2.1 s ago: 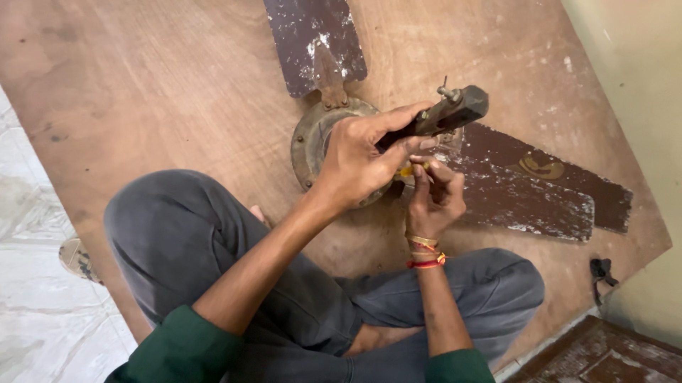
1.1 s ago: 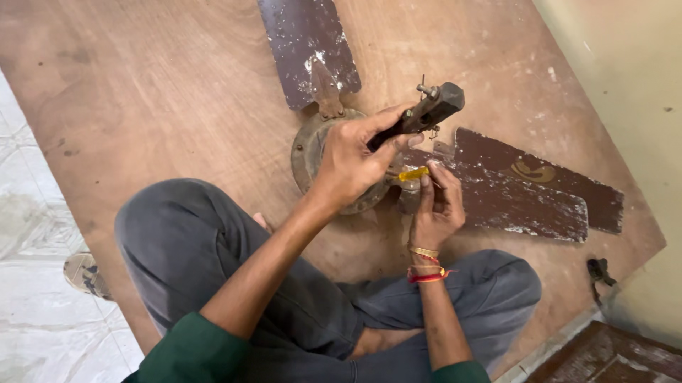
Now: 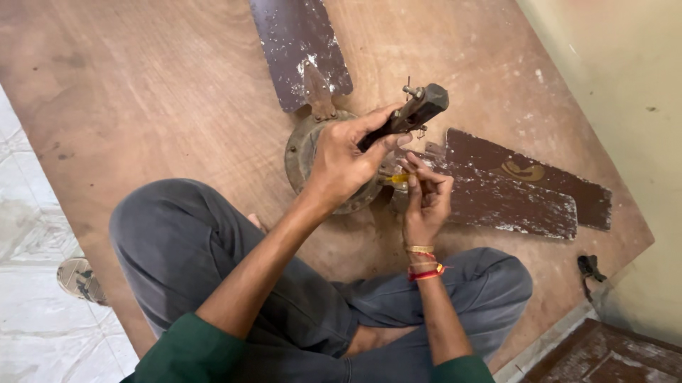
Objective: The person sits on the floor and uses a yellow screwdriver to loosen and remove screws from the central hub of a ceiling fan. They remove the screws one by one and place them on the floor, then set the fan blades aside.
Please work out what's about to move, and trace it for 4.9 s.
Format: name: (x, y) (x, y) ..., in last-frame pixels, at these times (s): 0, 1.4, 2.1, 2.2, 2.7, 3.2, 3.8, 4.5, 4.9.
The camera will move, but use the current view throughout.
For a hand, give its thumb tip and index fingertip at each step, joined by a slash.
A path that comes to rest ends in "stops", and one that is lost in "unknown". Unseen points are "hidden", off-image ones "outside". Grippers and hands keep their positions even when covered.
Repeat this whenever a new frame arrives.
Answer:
yellow screwdriver: (399, 179) (405, 174) (399, 181) (399, 182) (409, 173) (404, 165) stops
right hand: (412, 178)/(419, 174) (408, 177)/(424, 165) (408, 175)/(423, 176) (411, 174)/(425, 174) (424, 168)/(437, 163) (414, 158)/(430, 157) (408, 155)/(425, 145) (398, 155)/(408, 152) (409, 166)/(420, 158)

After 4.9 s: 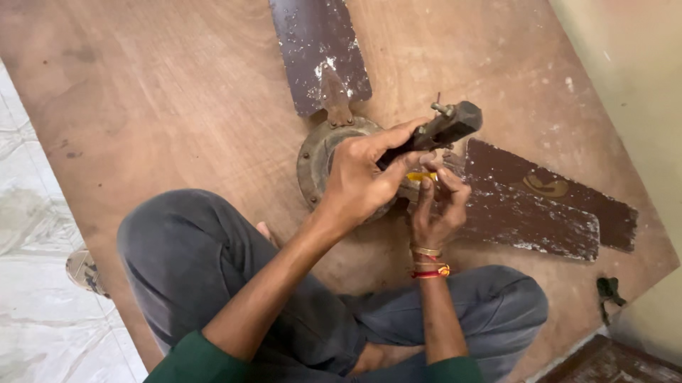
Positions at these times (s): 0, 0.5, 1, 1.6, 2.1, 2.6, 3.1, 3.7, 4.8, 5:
yellow screwdriver: (417, 177) (418, 175) (422, 179) (432, 174) (426, 176) (440, 172) (432, 174) (432, 177) (433, 177) (444, 187)
ceiling fan hub with downrod: (348, 168) (358, 176) (362, 180) (367, 181) (367, 179) (371, 180) (368, 177) (372, 181) stops
right hand: (426, 180)/(439, 172) (417, 180)/(428, 163) (425, 173)/(428, 158) (420, 172)/(427, 158) (428, 173)/(428, 158) (423, 169)/(436, 145) (424, 163)/(435, 136) (425, 169)/(458, 148) (426, 171)/(443, 148) (441, 184)/(457, 166)

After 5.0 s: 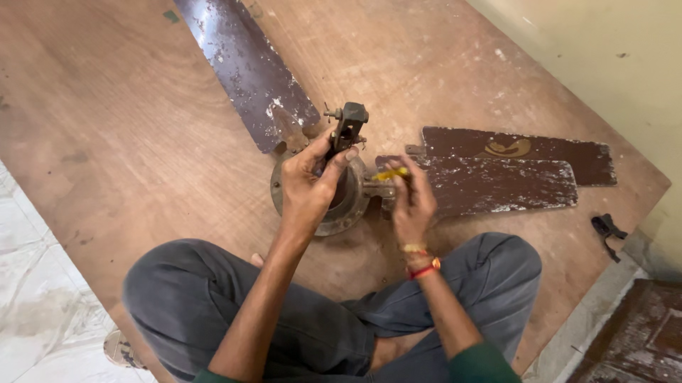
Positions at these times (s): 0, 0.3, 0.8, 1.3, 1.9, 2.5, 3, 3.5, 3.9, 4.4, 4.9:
yellow screwdriver: (388, 174) (363, 240) (359, 227) stops
ceiling fan hub with downrod: (320, 187) (321, 185) (324, 187) (325, 185) (330, 183) (333, 184) stops
right hand: (395, 173)/(402, 153) (374, 228)/(381, 224) (363, 190)/(374, 187) (371, 196)/(365, 184) (368, 191)/(374, 183) (363, 190)/(374, 187) (364, 189)/(372, 187) (364, 191)/(374, 188) (363, 193)/(374, 186) stops

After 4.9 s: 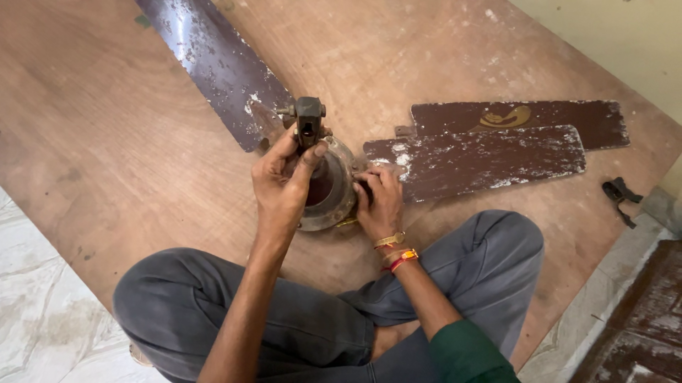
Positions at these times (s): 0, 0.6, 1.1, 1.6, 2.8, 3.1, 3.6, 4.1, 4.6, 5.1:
small metal screw: hidden hidden hidden hidden hidden hidden (375, 190) (389, 187) (376, 188) (361, 199)
right hand: (356, 184)/(359, 175) (354, 186)/(362, 174) (358, 184)/(354, 175) (355, 184)/(358, 176) (357, 186)/(359, 176) (360, 185)/(364, 178) (386, 191)/(375, 187) (396, 191)/(386, 184) (387, 193)/(375, 185) (372, 203)/(357, 203)

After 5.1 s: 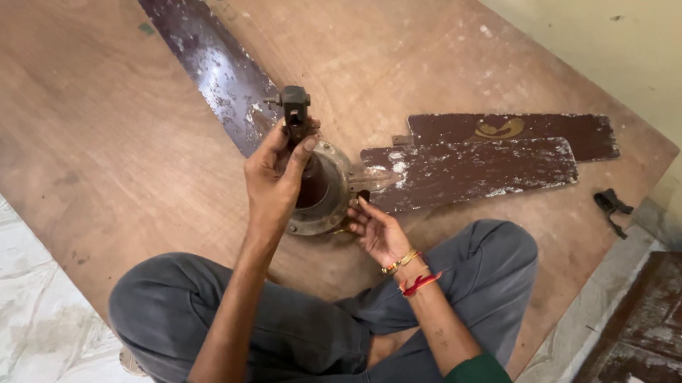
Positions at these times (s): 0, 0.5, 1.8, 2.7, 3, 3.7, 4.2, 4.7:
ceiling fan hub with downrod: (305, 187) (303, 188) (294, 182) (289, 185) (291, 186) (292, 185) (296, 182) (296, 180)
small metal screw: (357, 199) (348, 212) (338, 233) hidden hidden (351, 241) stops
left hand: (310, 140)/(305, 115) (289, 132)/(283, 101) (319, 146)/(314, 121) (318, 147)/(307, 117) (321, 149)/(311, 122) (317, 149)/(306, 122) (320, 145)/(314, 121) (319, 146)/(309, 114)
right hand: (367, 203)/(353, 203) (359, 214)/(345, 216) (352, 231)/(343, 233) (356, 240)/(346, 225) (349, 248)/(349, 224) (353, 170)/(359, 166) (351, 171)/(355, 163) (353, 172)/(350, 163)

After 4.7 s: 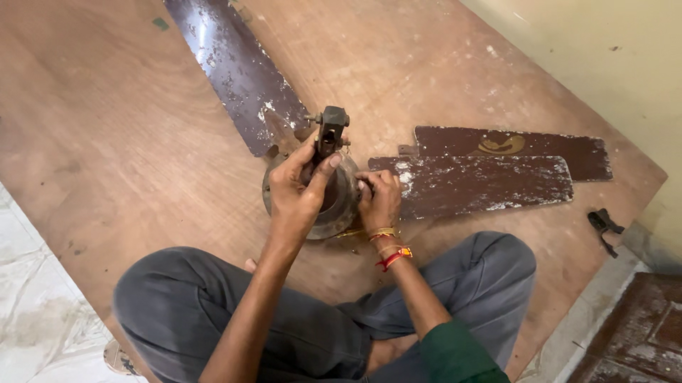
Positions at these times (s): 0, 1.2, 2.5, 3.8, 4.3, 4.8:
chipped brown fan blade: (473, 185) (473, 185) (473, 185) (472, 185) (507, 178) (552, 181)
right hand: (360, 183)/(357, 174) (358, 183)/(364, 172) (356, 181)/(367, 178) (399, 216)/(398, 229) (471, 195)/(459, 199) (515, 169)/(519, 175)

